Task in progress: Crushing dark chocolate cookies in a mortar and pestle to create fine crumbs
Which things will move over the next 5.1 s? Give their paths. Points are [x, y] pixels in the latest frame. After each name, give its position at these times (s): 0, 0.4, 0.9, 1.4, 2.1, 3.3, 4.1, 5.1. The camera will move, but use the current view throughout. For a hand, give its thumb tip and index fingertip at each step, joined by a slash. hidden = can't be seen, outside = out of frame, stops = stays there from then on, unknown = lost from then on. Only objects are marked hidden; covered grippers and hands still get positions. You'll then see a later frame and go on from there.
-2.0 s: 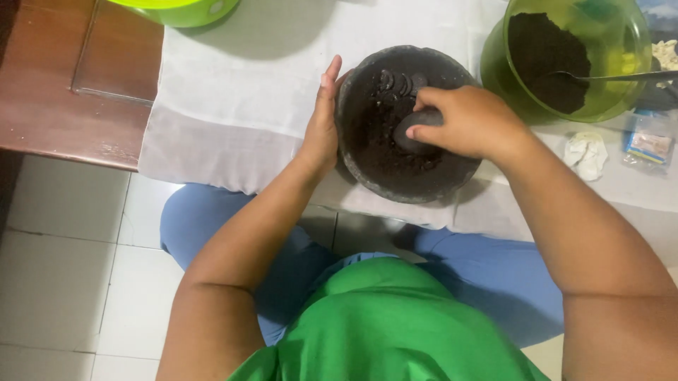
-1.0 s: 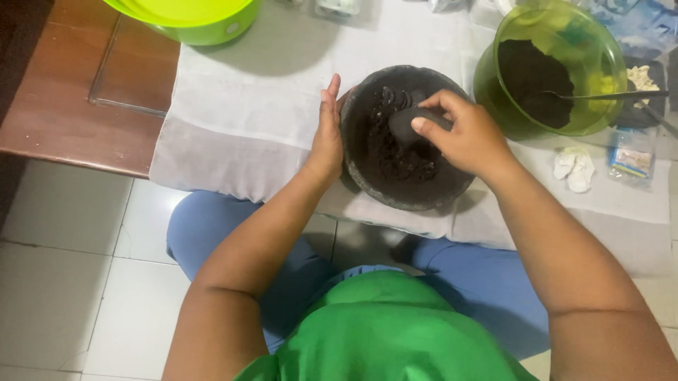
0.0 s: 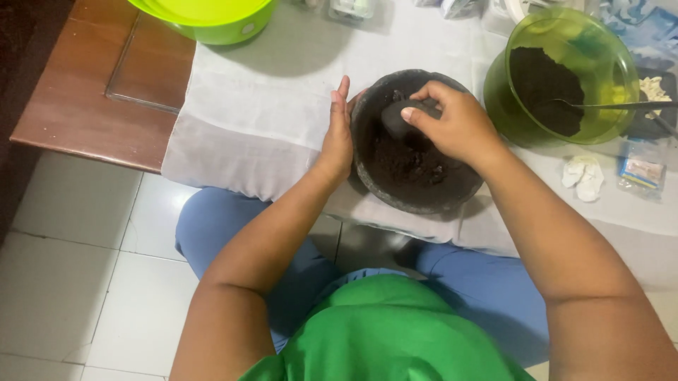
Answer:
dark stone pestle: [406, 116] [391, 130] [387, 138] [388, 153] [388, 125] [384, 160] [423, 152] [392, 129]
right hand: [410, 115]/[416, 103] [389, 133]/[395, 111] [388, 142]/[400, 126] [391, 160]/[407, 144] [390, 128]/[396, 112] [386, 167]/[399, 147] [422, 153]/[430, 141] [392, 132]/[401, 117]

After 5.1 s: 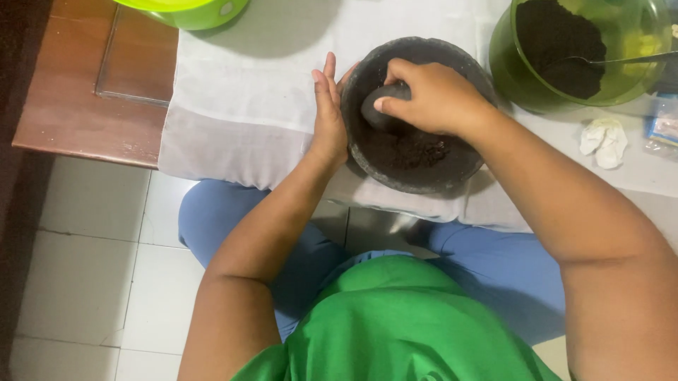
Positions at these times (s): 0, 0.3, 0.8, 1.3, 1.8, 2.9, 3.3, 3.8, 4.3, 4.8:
dark stone pestle: [386, 104] [387, 111] [412, 131] [395, 116] [432, 139] [393, 109] [404, 96] [388, 112] [430, 110] [436, 129]
right hand: [385, 106]/[395, 90] [385, 115]/[393, 95] [414, 138]/[420, 115] [395, 118]/[403, 99] [430, 148]/[437, 124] [391, 109]/[404, 95] [408, 94]/[416, 81] [384, 108]/[396, 94] [434, 111]/[438, 92] [433, 128]/[441, 117]

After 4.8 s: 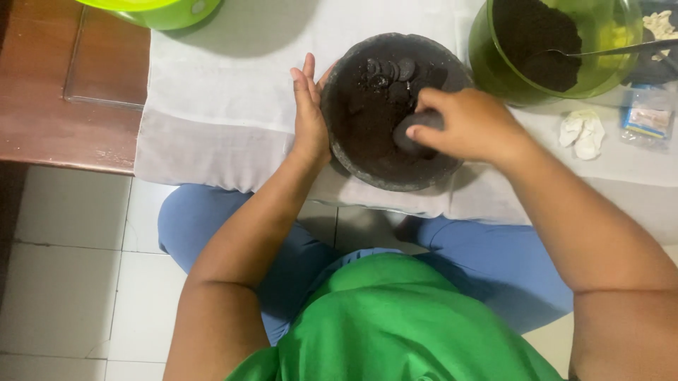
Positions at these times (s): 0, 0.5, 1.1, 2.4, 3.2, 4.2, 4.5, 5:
dark stone pestle: [418, 129] [434, 130] [412, 101] [416, 134] [365, 134] [382, 154] [382, 108] [471, 93]
right hand: [416, 129]/[424, 117] [434, 133]/[443, 114] [416, 94]/[420, 84] [416, 132]/[422, 115] [364, 138]/[374, 118] [383, 160]/[392, 134] [381, 111]/[390, 87] [469, 94]/[485, 70]

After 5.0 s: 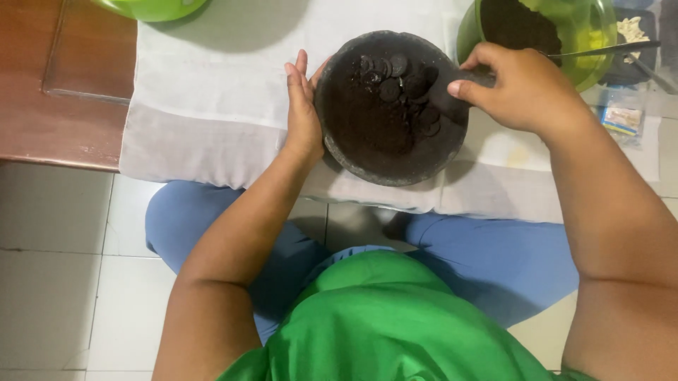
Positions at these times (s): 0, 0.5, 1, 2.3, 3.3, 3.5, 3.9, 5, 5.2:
dark stone pestle: [459, 91] [426, 117] [406, 126] [384, 130] [358, 118] [378, 118] [390, 128] [363, 145] [395, 123]
right hand: [457, 91]/[472, 69] [423, 113]/[431, 105] [404, 125]/[417, 109] [387, 132]/[402, 120] [360, 122]/[366, 101] [377, 123]/[384, 99] [389, 132]/[402, 112] [368, 150]/[378, 134] [394, 126]/[407, 114]

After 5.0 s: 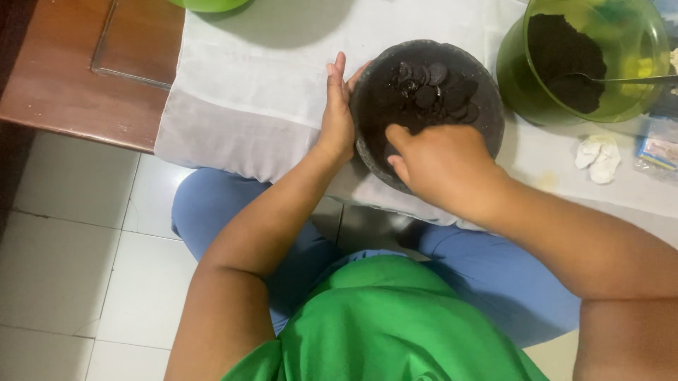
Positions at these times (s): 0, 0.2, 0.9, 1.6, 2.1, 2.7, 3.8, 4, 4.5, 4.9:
dark stone pestle: [394, 152] [426, 133] [462, 134] [419, 161] [402, 116] [395, 112] [478, 86] [467, 82] [456, 123] [432, 126]
right hand: [399, 158]/[410, 143] [426, 136]/[439, 125] [463, 130]/[473, 122] [419, 170]/[428, 142] [402, 120]/[414, 105] [392, 113]/[399, 97] [479, 86]/[489, 70] [466, 83]/[475, 67] [457, 127]/[461, 110] [431, 125]/[448, 112]

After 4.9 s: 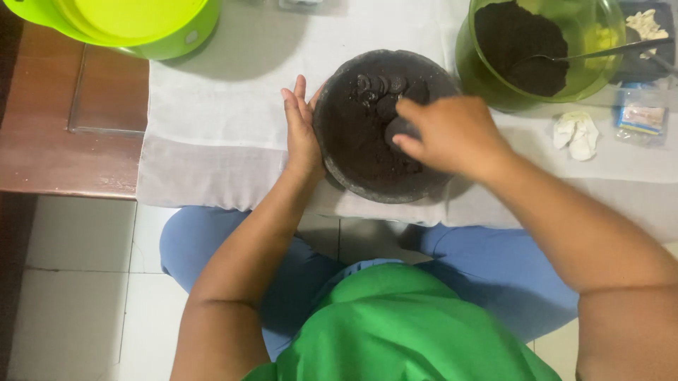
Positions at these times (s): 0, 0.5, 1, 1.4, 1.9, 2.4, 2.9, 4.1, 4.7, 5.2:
dark stone pestle: [403, 133] [419, 128] [399, 151] [437, 125] [398, 158] [416, 155] [401, 131] [357, 159] [395, 170] [370, 146]
right hand: [400, 133]/[416, 117] [422, 122]/[429, 116] [392, 154]/[397, 136] [436, 112]/[448, 111] [399, 161]/[413, 146] [416, 155]/[422, 137] [405, 128]/[410, 114] [354, 163]/[365, 144] [399, 182]/[406, 154] [370, 150]/[382, 129]

